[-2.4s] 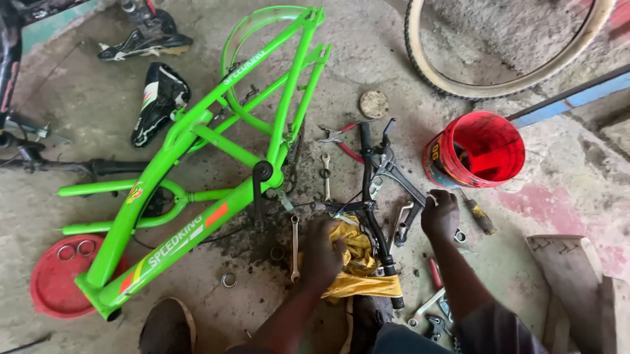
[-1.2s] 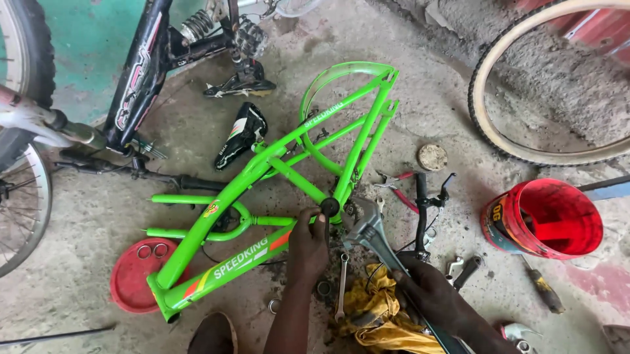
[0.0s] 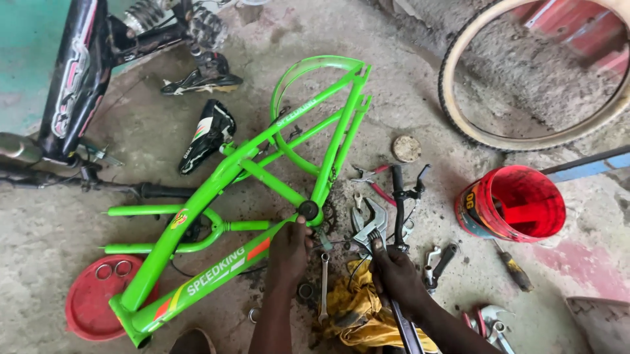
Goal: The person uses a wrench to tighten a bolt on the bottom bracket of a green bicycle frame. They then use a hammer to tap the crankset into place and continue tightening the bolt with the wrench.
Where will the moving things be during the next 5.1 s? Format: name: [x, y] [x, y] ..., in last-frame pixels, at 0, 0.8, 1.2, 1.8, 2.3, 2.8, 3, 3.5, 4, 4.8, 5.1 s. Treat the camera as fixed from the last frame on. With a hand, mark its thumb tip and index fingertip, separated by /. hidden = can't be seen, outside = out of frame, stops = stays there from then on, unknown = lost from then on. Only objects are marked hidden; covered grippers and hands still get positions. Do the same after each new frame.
large adjustable wrench: [389, 275] [383, 291] [383, 291] [382, 293] [382, 291] [367, 283] [365, 282] [369, 277] [371, 273] [375, 265] [378, 274]
right hand: [379, 241]/[373, 272] [363, 248]/[364, 276] [362, 252]/[364, 278] [361, 251]/[354, 279] [357, 260]/[356, 271] [334, 244]/[335, 259] [333, 241]/[331, 259] [336, 238]/[338, 256] [334, 238]/[342, 253] [335, 236]/[343, 251] [338, 236]/[347, 259]

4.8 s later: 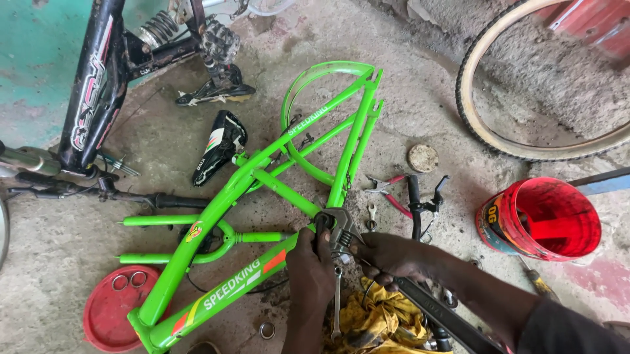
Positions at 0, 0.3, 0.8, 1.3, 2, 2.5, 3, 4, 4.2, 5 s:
large adjustable wrench: [394, 278] [397, 288] [405, 292] [407, 301] [406, 306] [404, 307] [397, 299] [379, 291] [367, 290] [381, 292]
left hand: [324, 238]/[325, 238] [323, 235]/[320, 246] [323, 234]/[320, 249] [323, 234]/[322, 248] [323, 233]/[322, 249] [323, 233]/[322, 249] [320, 232]/[322, 248] [320, 231]/[319, 240] [318, 232]/[316, 241] [317, 231]/[318, 253]
right hand: [352, 247]/[360, 263] [355, 247]/[364, 272] [374, 249]/[379, 281] [378, 259]/[385, 293] [373, 262]/[391, 301] [375, 266]/[388, 303] [362, 259]/[361, 277] [346, 253]/[349, 266] [351, 270]/[343, 274] [359, 265]/[364, 277]

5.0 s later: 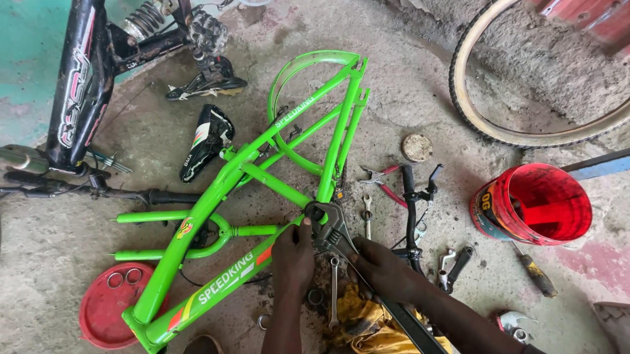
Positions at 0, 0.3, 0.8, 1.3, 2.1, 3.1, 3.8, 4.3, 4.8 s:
large adjustable wrench: [370, 281] [374, 277] [357, 278] [361, 275] [352, 276] [351, 278] [365, 270] [371, 265] [362, 270]
left hand: [307, 223]/[308, 245] [307, 223]/[312, 244] [321, 230]/[310, 237] [302, 220]/[309, 246] [310, 224]/[305, 243] [310, 226]/[306, 241] [310, 223]/[312, 246] [309, 223]/[309, 249] [304, 216]/[315, 227]
right hand: [349, 255]/[353, 268] [350, 251]/[347, 259] [362, 281]/[346, 256] [367, 280]/[354, 259] [356, 283]/[346, 269] [356, 287]/[344, 276] [373, 276]/[362, 282] [370, 264]/[368, 275] [365, 274]/[356, 280]

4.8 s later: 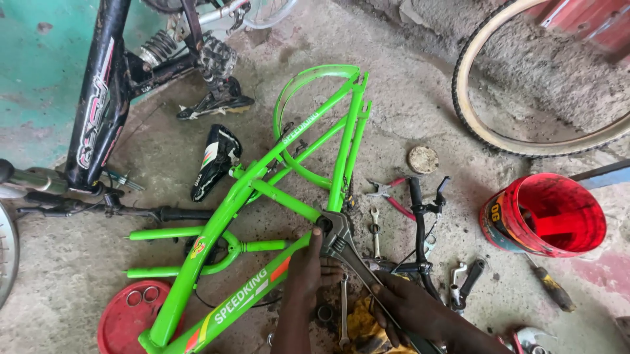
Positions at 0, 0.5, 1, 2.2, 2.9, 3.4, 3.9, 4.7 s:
large adjustable wrench: [374, 285] [373, 287] [376, 286] [384, 303] [402, 307] [402, 306] [403, 302] [392, 297]
left hand: [314, 232]/[325, 241] [317, 237]/[336, 241] [310, 236]/[333, 261] [320, 237]/[342, 240] stops
right hand: [377, 289]/[368, 295] [375, 287]/[362, 296] [365, 259]/[353, 280] [367, 267]/[369, 288] [384, 264]/[386, 297] [392, 259]/[384, 294] [391, 260]/[389, 292] [371, 266]/[370, 284]

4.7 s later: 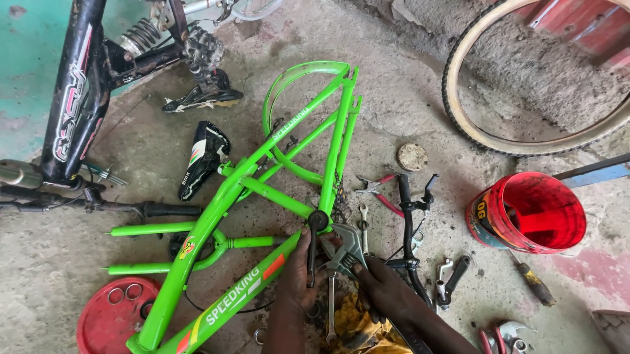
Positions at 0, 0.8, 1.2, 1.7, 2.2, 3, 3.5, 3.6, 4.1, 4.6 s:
large adjustable wrench: [379, 295] [376, 293] [376, 286] [385, 288] [385, 280] [356, 283] [361, 299] [370, 298] [381, 298] [365, 286]
left hand: [302, 230]/[329, 235] [302, 233]/[325, 239] [303, 234]/[323, 233] [319, 245]/[310, 243] [319, 246]/[311, 243] [317, 241]/[306, 239] [316, 238]/[307, 242] [314, 237]/[307, 238] [314, 229]/[307, 234] [314, 227]/[308, 230]
right hand: [358, 264]/[357, 282] [347, 257]/[342, 267] [342, 247]/[339, 265] [343, 245]/[350, 267] [340, 246]/[356, 266] [348, 268]/[330, 268] [364, 304]/[348, 304] [369, 300]/[358, 296] [390, 309]/[388, 320] [371, 295]/[371, 311]

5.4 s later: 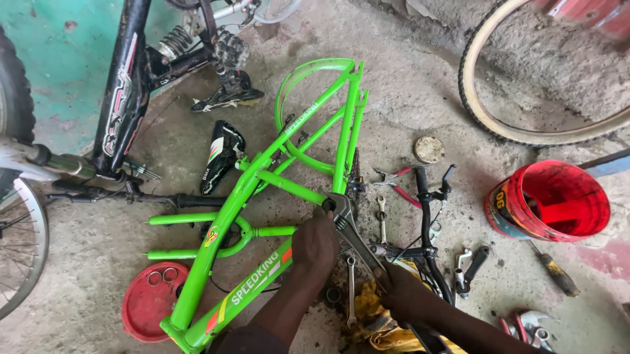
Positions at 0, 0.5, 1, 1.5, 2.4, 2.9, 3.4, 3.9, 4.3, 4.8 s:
large adjustable wrench: [376, 267] [388, 263] [364, 262] [363, 266] [366, 269] [368, 266] [388, 250] [401, 226] [399, 239] [397, 237]
left hand: [330, 218]/[320, 224] [328, 214]/[320, 222] [327, 212]/[320, 215] [329, 213]/[320, 216] [332, 216]/[322, 222] [333, 217]/[323, 225] [323, 218]/[314, 221] [320, 214]/[310, 218] [319, 209]/[310, 215] [320, 206]/[311, 213]
right hand: [383, 298]/[372, 271] [390, 267]/[385, 279] [373, 276]/[366, 291] [367, 274]/[360, 285] [369, 274]/[365, 293] [371, 266]/[375, 291] [383, 249]/[382, 266] [400, 223]/[419, 247] [393, 237]/[411, 261] [387, 231]/[402, 258]

